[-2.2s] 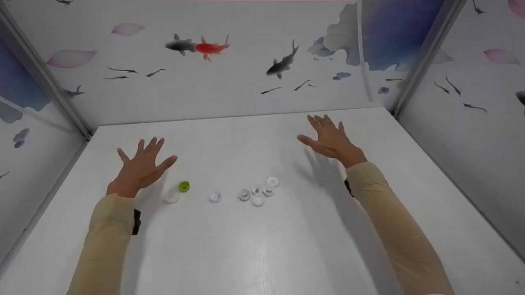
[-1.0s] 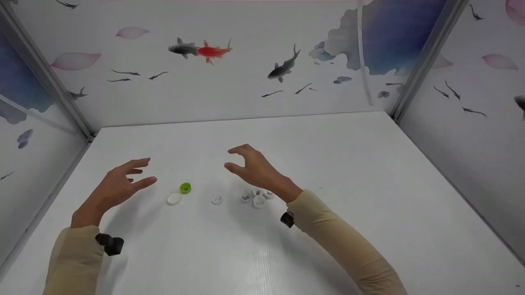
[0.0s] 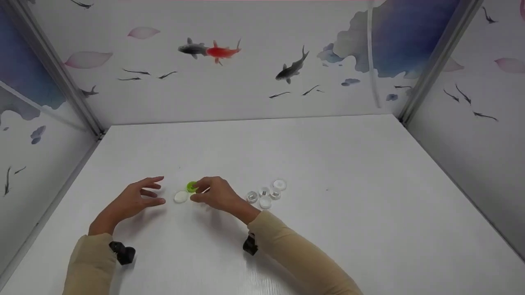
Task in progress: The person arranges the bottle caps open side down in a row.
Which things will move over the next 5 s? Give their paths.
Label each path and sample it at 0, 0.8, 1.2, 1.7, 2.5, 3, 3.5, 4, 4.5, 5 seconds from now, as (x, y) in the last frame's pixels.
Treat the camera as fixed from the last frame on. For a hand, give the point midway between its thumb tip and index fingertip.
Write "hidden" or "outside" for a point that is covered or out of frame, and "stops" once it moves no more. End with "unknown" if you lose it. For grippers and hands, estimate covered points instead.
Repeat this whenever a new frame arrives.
wide white bottle cap: (180, 197) (180, 197) (180, 197) (181, 196) (187, 181) (190, 169) stops
left hand: (171, 189) (178, 194) (180, 194) (182, 197) (190, 183) (191, 170) stops
right hand: (197, 194) (196, 197) (194, 197) (192, 200) (197, 183) (200, 172) (198, 172) (200, 171) stops

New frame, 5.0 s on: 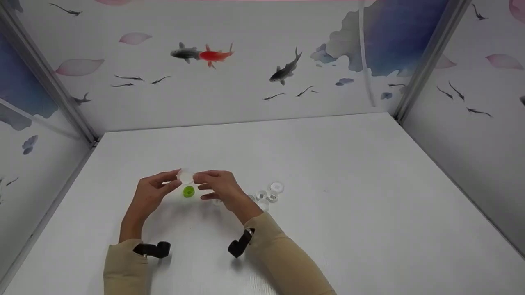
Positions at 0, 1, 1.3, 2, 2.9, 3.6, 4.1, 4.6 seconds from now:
wide white bottle cap: (185, 176) (184, 180) (185, 181) (184, 179) (188, 180) (185, 171) (182, 166) (185, 170)
right hand: (198, 176) (197, 180) (197, 180) (199, 175) (197, 182) (193, 175) (188, 170) (193, 172)

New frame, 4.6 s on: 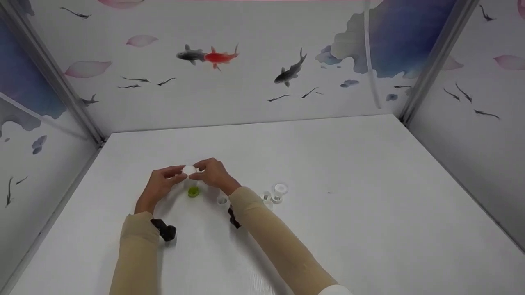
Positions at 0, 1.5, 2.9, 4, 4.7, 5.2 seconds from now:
wide white bottle cap: (189, 170) (191, 182) stops
green bottle cap: (194, 192) (194, 192) (193, 192) (188, 175) stops
left hand: (191, 171) (184, 178) (195, 192) (191, 178) (194, 176) (194, 174)
right hand: (198, 173) (208, 172) (203, 190) (197, 177) (198, 176) (201, 175)

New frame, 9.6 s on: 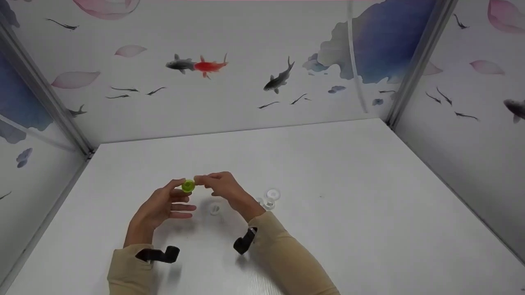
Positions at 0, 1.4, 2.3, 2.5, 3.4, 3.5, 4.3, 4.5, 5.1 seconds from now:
green bottle cap: (188, 186) (195, 183) (202, 177) (201, 177) (200, 183) stops
left hand: (193, 186) (199, 185) (205, 179) (204, 179) (202, 184) (202, 185) (191, 176) (192, 173) (199, 181)
right hand: (201, 181) (203, 184) (210, 178) (208, 179) (208, 184) (208, 184) (211, 170) (214, 170) (221, 178)

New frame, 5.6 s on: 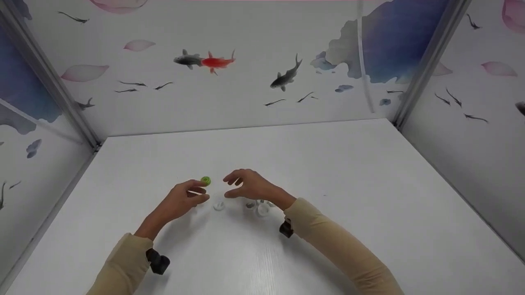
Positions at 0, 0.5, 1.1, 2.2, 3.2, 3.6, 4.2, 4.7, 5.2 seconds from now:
small translucent white bottle cap: (218, 205) (218, 205) (219, 204) (217, 186) (220, 174) stops
left hand: (213, 191) (216, 200) (222, 203) (222, 189) (225, 175) stops
right hand: (229, 189) (230, 198) (228, 201) (224, 188) (228, 175) (230, 174) stops

